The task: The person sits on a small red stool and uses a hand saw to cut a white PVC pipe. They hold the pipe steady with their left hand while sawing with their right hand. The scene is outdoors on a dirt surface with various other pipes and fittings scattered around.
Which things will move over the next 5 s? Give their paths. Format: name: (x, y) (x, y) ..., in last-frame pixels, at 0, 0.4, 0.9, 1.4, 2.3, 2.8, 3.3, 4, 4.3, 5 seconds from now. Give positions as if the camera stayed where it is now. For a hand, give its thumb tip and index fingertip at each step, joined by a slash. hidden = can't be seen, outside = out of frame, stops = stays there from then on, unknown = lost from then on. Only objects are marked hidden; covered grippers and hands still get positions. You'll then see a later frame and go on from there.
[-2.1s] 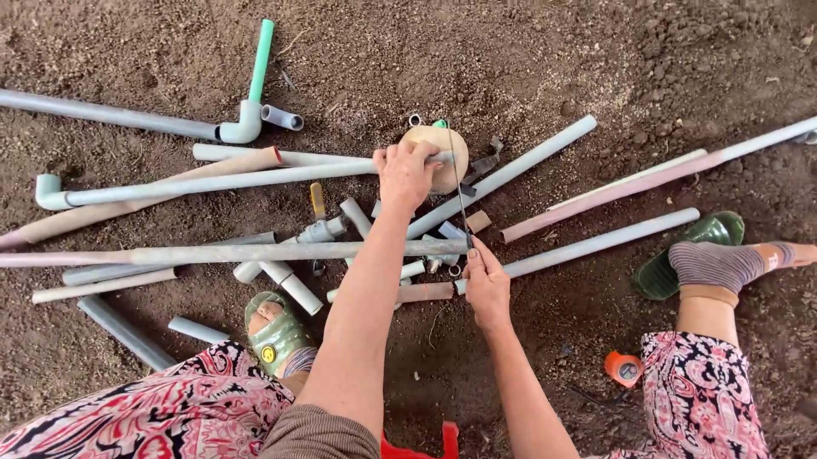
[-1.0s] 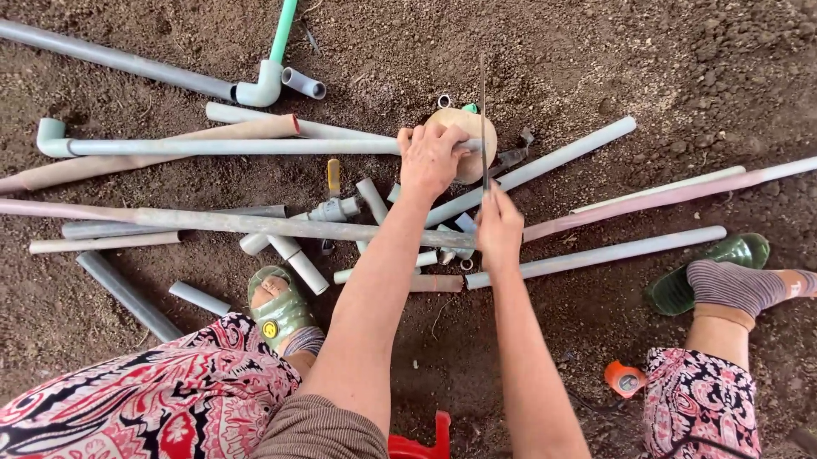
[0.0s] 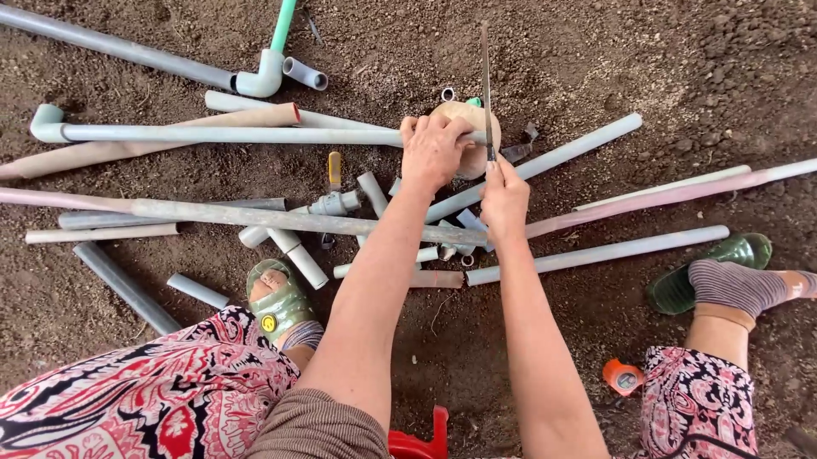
hand saw with thin blade: (488, 99) (487, 173) (487, 100) (488, 155) (490, 182) (489, 186) (484, 119) (485, 178) (482, 176) (488, 147)
right hand: (494, 165)/(494, 156) (490, 242)/(489, 224) (492, 164)/(494, 154) (488, 222)/(491, 207) (498, 251)/(495, 237) (496, 256)/(495, 241) (497, 186)/(493, 175) (489, 248)/(490, 234) (483, 246)/(483, 231) (492, 218)/(489, 206)

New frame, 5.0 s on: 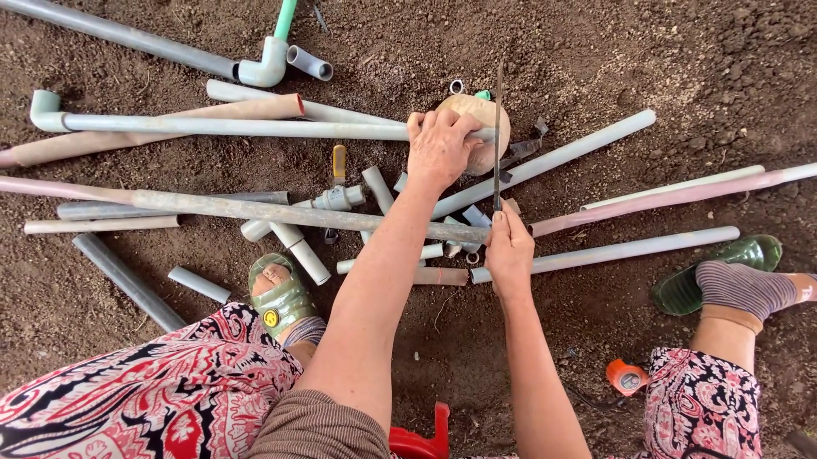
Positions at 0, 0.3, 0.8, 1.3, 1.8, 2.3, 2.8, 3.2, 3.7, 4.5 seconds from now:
hand saw with thin blade: (498, 143) (498, 164) (497, 108) (498, 172) (495, 100) (497, 146) (497, 136) (497, 143) (496, 161) (498, 139)
right hand: (500, 215)/(498, 203) (503, 234)/(500, 221) (506, 178)/(502, 167) (505, 244)/(502, 231) (499, 169)/(500, 158) (501, 213)/(504, 201) (499, 201)/(506, 188) (501, 214)/(499, 205) (489, 234)/(495, 221) (490, 210)/(493, 202)

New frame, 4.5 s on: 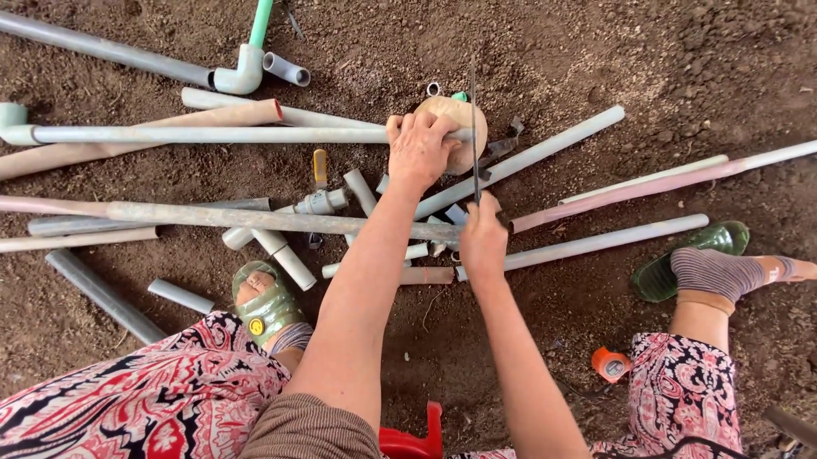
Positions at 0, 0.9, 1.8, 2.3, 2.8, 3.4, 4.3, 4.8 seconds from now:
hand saw with thin blade: (475, 138) (472, 106) (473, 106) (483, 128) (477, 165) (475, 143) (475, 111) (474, 153)
white PVC pipe with elbow: (235, 135) (271, 136) (248, 133) stops
left hand: (457, 144)/(449, 132) (413, 137)/(424, 124) (458, 141)/(451, 126) (459, 138)/(446, 131) stops
right hand: (471, 208)/(474, 199) (475, 175)/(480, 169) (474, 177)/(480, 164) (496, 200)/(496, 180) (489, 230)/(483, 217) (488, 209)/(483, 198) (482, 173)/(479, 162) (482, 220)/(477, 208)

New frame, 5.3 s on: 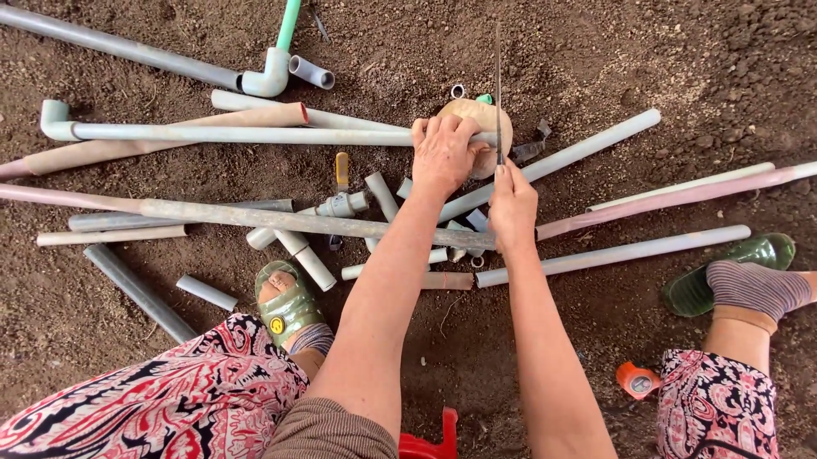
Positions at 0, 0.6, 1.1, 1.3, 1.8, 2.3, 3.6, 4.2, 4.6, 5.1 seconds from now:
hand saw with thin blade: (499, 102) (499, 166) (501, 119) (500, 171) (500, 102) (499, 182) (498, 163) (500, 140) (499, 143) (497, 155)
right hand: (505, 170)/(503, 160) (506, 235)/(503, 223) (503, 188)/(501, 177) (505, 245)/(502, 229) (503, 166)/(505, 156) (505, 253)/(508, 239) (499, 226)/(503, 214) (496, 205)/(501, 194) (499, 209)/(504, 197) (495, 225)/(498, 211)

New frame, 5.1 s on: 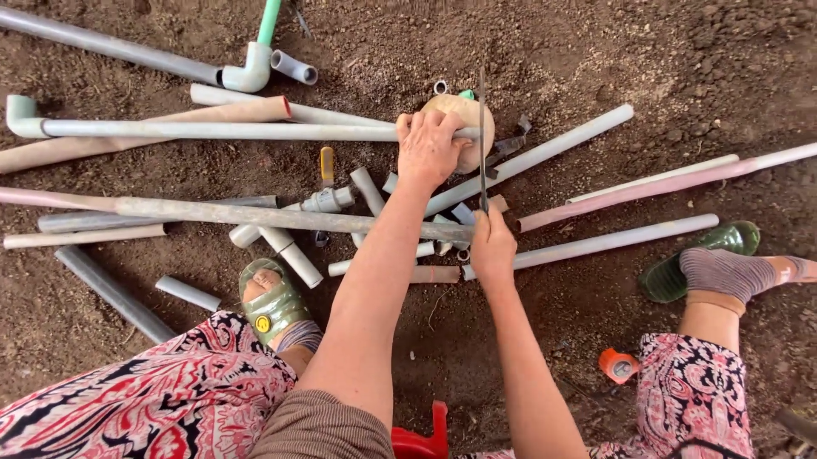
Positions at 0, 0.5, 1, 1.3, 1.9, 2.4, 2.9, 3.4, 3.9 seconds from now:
hand saw with thin blade: (483, 145) (483, 97) (486, 173) (484, 113) (486, 165) (483, 94) (486, 170) (483, 96) (484, 174)
right hand: (482, 214)/(485, 201) (486, 159)/(488, 149) (489, 240)/(490, 227) (485, 176)/(486, 165) (485, 229)/(484, 213) (484, 157)/(489, 149) (487, 236)/(489, 226) (482, 159)/(488, 151) (486, 236)/(488, 224)

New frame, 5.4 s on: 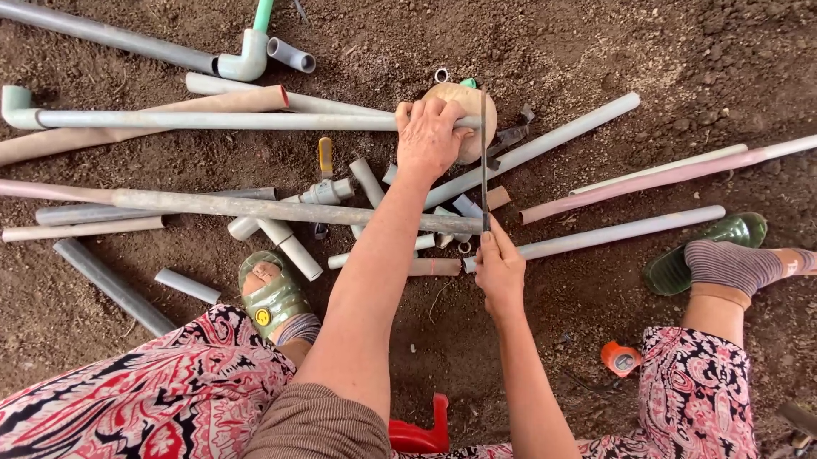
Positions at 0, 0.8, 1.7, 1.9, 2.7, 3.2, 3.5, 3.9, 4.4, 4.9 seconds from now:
hand saw with thin blade: (484, 163) (485, 124) (485, 105) (485, 156) (487, 131) (486, 90) (489, 97) (485, 155) (487, 105) (486, 149)
right hand: (488, 236)/(489, 221) (488, 192)/(491, 178) (482, 172)/(488, 156) (485, 223)/(490, 203) (484, 199)/(491, 182) (485, 156)/(494, 142) (485, 162)/(492, 146) (484, 221)/(491, 202) (485, 168)/(492, 152) (483, 212)/(491, 195)

